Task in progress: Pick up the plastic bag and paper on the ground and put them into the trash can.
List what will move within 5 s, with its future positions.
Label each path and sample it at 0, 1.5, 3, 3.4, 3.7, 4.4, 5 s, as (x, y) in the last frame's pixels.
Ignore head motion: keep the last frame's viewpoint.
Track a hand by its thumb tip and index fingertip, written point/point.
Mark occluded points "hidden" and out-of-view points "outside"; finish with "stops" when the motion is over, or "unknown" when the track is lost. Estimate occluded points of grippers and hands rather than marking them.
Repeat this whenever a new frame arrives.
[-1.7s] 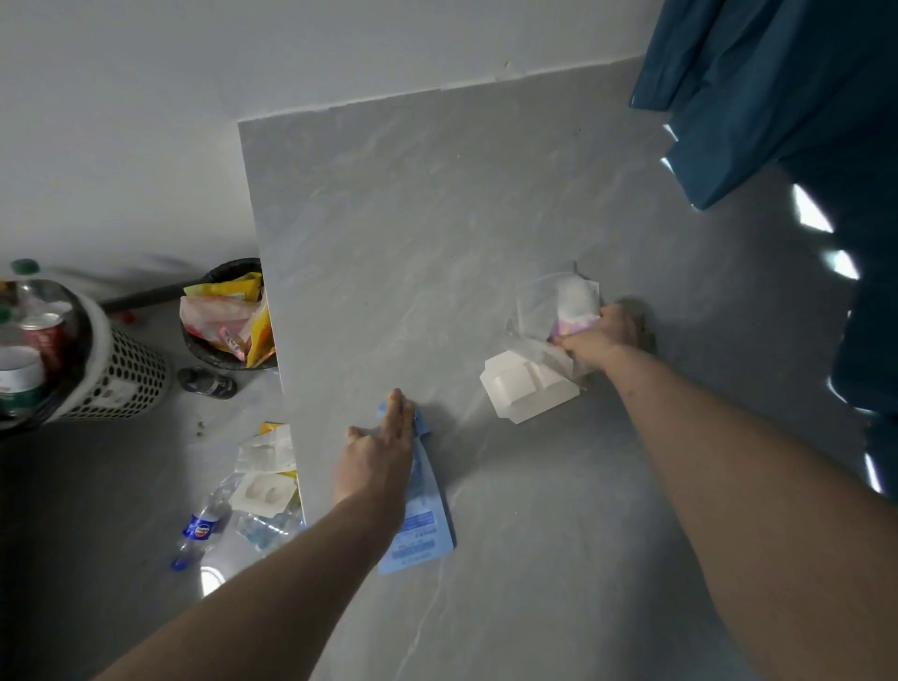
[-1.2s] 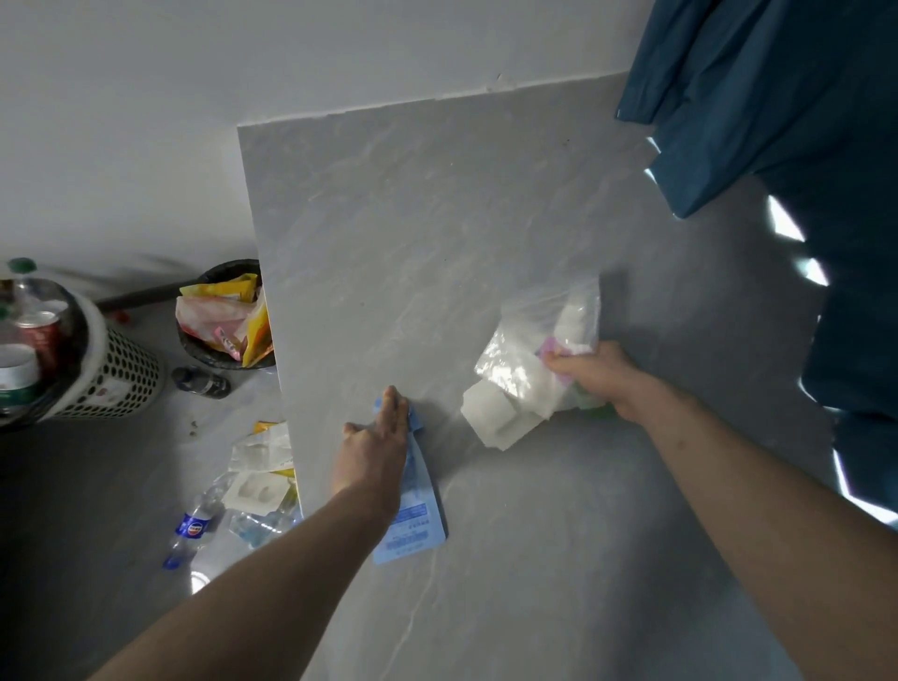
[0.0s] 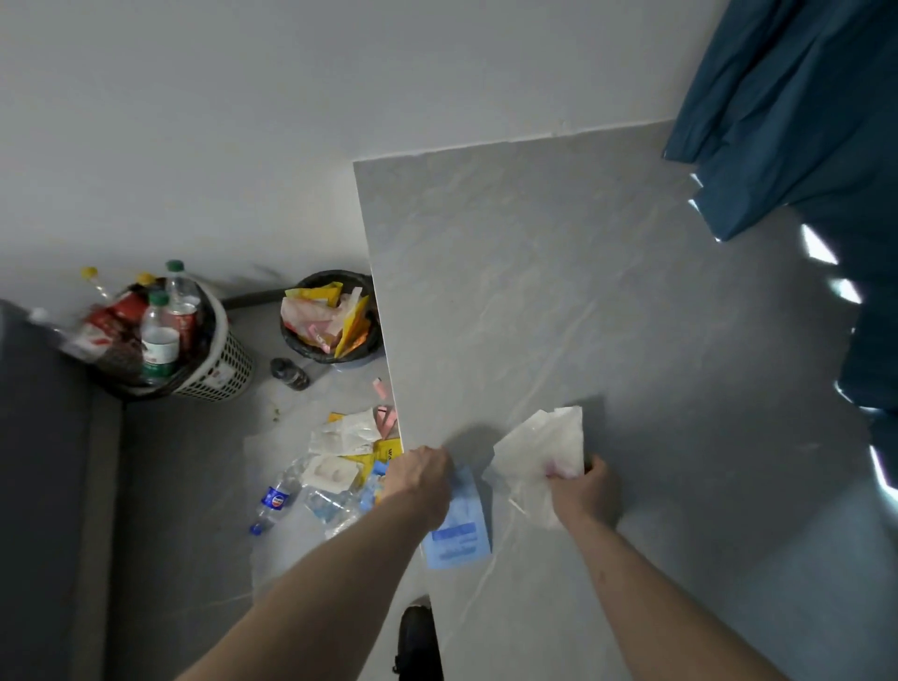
light blue packaging bag: (455, 522) (493, 500) outside outside outside (240, 244) (304, 281)
clear plastic bags with white paper: (539, 461) (486, 431) outside (184, 567) (179, 397) (277, 249) (329, 268)
left hand: (435, 487)/(437, 471) (465, 496)/(455, 474) outside outside outside (221, 225)/(218, 234) (290, 273)/(291, 278)
right hand: (537, 468)/(561, 470) (484, 463)/(510, 437) outside (171, 596)/(237, 600) (182, 427)/(224, 453) (281, 247)/(284, 278) (328, 273)/(330, 283)

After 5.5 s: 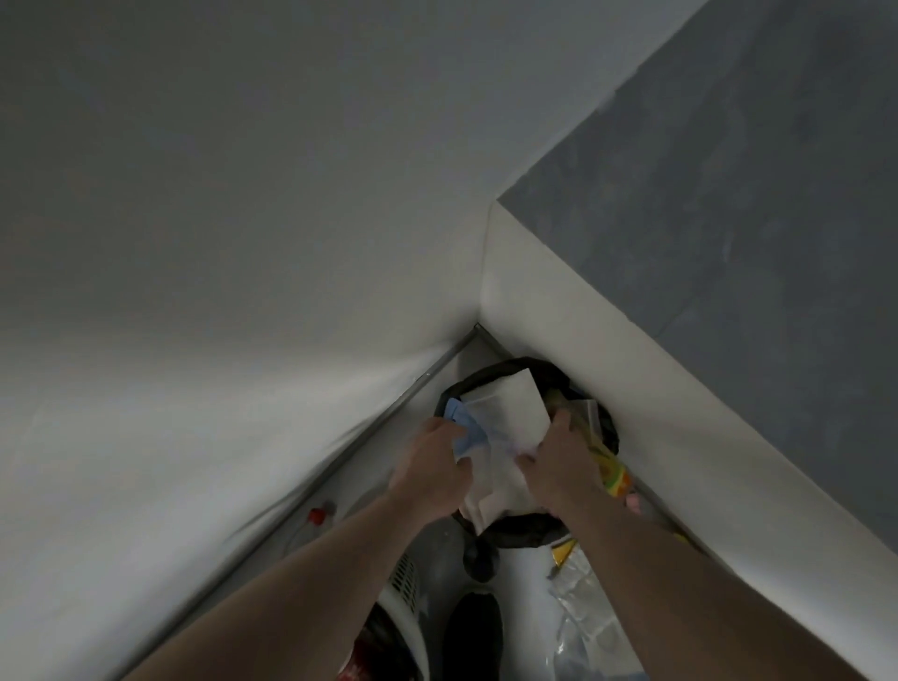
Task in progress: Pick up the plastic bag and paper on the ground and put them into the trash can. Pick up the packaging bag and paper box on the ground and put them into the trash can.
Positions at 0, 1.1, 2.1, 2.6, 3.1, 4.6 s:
clear plastic bags with white paper: (508, 428) (530, 473) stops

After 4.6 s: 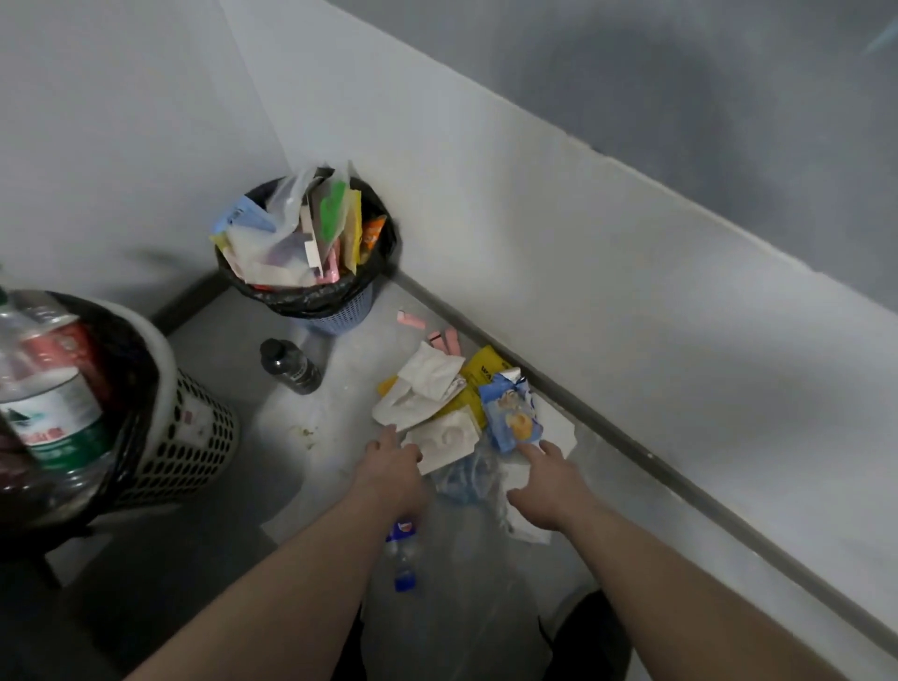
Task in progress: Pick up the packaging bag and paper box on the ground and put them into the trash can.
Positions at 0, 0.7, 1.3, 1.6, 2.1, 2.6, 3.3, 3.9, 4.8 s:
white paper box with wrapper: (438, 425) (437, 422) (428, 400) (429, 385) (366, 396) (231, 187) (286, 218) (286, 241) (316, 250)
blue cartoon snack bag: (509, 413) (501, 406) (520, 399) (538, 405) (524, 468) (448, 299) (402, 282) (279, 167) (281, 220)
left hand: (427, 481)/(420, 455) (457, 482)/(429, 438) (429, 435)/(428, 428) (386, 420)/(393, 408) (263, 551)/(301, 506) (143, 220)/(164, 195) (293, 267)/(310, 238) (248, 287)/(270, 262) (351, 488)/(357, 460)
right hand: (506, 492)/(517, 440) (496, 428)/(533, 406) (521, 406)/(547, 424) (548, 418)/(570, 432) (550, 553)/(599, 497) (458, 334)/(492, 313) (404, 302)/(432, 278) (290, 172)/(304, 155) (541, 467)/(550, 430)

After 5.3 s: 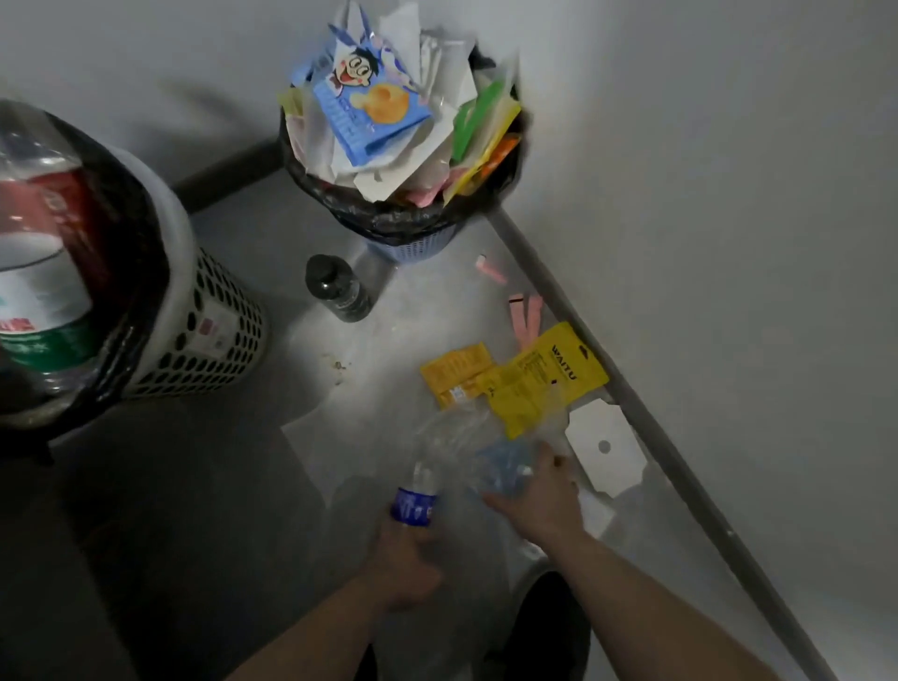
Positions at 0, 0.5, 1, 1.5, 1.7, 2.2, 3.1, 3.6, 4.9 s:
clear bottle with blue label: (414, 506) (345, 492) hidden outside outside (363, 100) (347, 126) stops
clear bluish plastic wrapper: (502, 466) (534, 483) outside outside outside (435, 93) (456, 85) stops
yellow WAITU bag with clear plastic: (542, 378) (542, 378) (542, 378) (542, 378) (542, 378) (542, 378) (542, 378) (542, 378) (494, 441)
left hand: (439, 580)/(440, 551) (357, 611)/(388, 558) unknown
right hand: (478, 490)/(534, 449) (518, 507)/(581, 474) unknown

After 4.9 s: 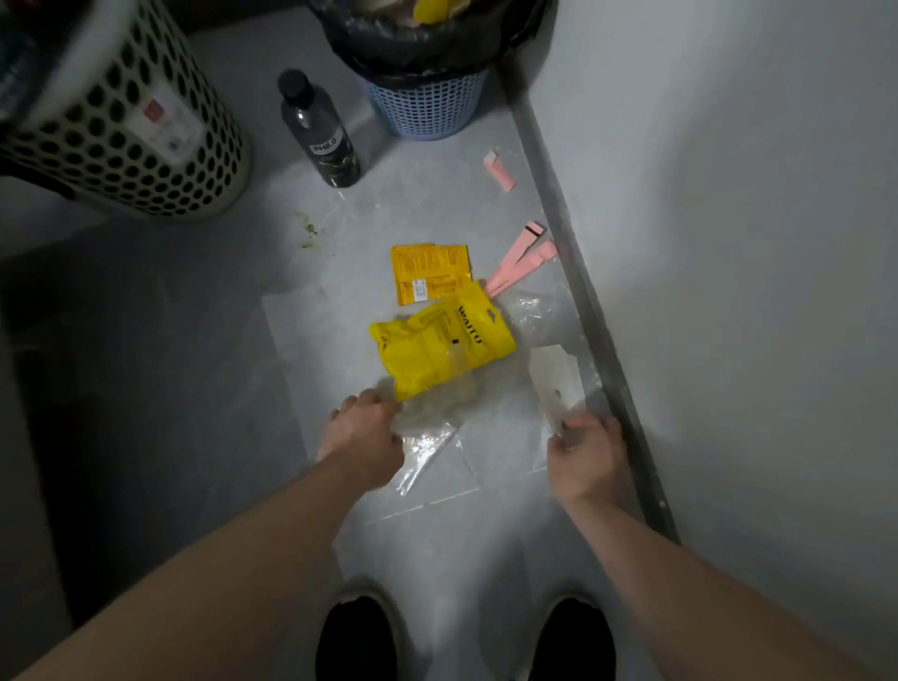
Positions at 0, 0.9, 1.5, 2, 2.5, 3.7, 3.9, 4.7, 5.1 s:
yellow WAITU bag with clear plastic: (442, 341) (390, 380) (376, 390) (353, 394) (464, 479) (409, 551) (341, 532) hidden hidden
white holed card with small wrappers: (557, 389) (525, 408) (486, 256) (495, 264) (469, 259) (455, 337) (491, 373) hidden hidden
left hand: (398, 434)/(401, 408) (370, 403)/(376, 384) (334, 392)/(349, 362) (305, 400)/(312, 385) (423, 474)/(446, 443) (386, 539)/(389, 519) (329, 518)/(322, 505) unknown
right hand: (561, 442)/(562, 430) (526, 433)/(550, 427) (473, 279)/(510, 260) (470, 285)/(497, 296) (464, 283)/(496, 266) (464, 366)/(482, 349) (498, 416)/(521, 405) unknown

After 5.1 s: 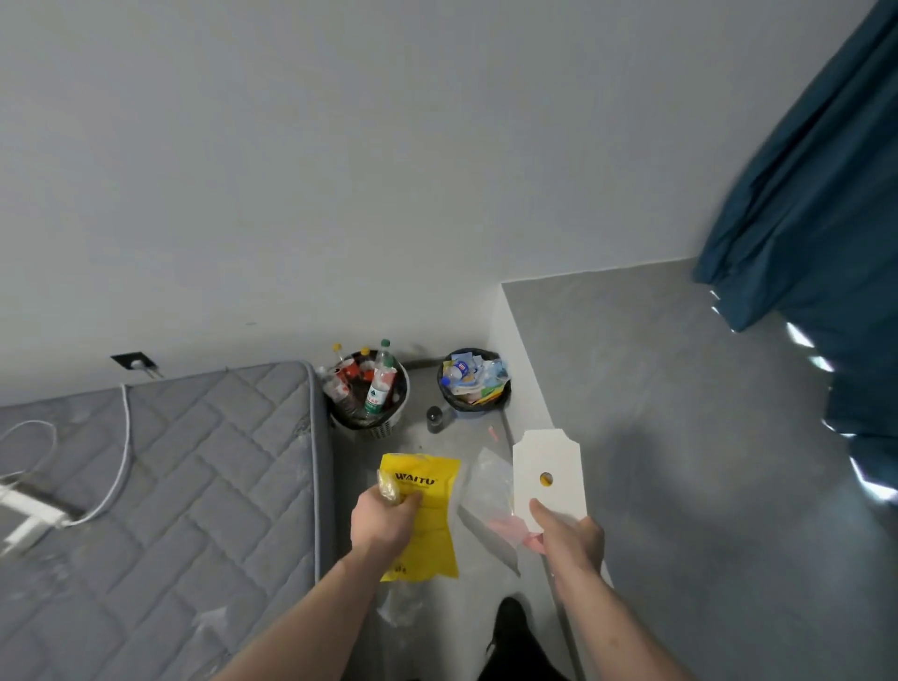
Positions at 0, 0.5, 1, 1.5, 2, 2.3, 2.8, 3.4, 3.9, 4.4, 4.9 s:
yellow WAITU bag with clear plastic: (418, 514) (457, 393) (441, 315) (451, 291) (468, 324) (478, 353) (481, 353) (474, 364) stops
white holed card with small wrappers: (547, 479) (568, 376) (534, 321) (510, 326) (495, 353) (497, 365) (498, 358) (496, 374) stops
left hand: (418, 490)/(410, 495) (456, 373)/(447, 380) (441, 302)/(434, 310) (452, 284)/(446, 287) (470, 320)/(467, 322) (479, 348)/(475, 349) (485, 358)/(463, 342) (463, 380)/(472, 366) (466, 374)/(471, 362) (438, 396)/(442, 391) (433, 421)/(437, 416)
right hand: (527, 510)/(545, 513) (551, 397)/(566, 402) (517, 330)/(526, 348) (496, 327)/(503, 343) (488, 357)/(494, 367) (486, 366)/(498, 369) (482, 372)/(488, 354) (470, 379)/(475, 377) (471, 376)/(478, 368) (469, 393)/(467, 384) (471, 411)/(467, 403)

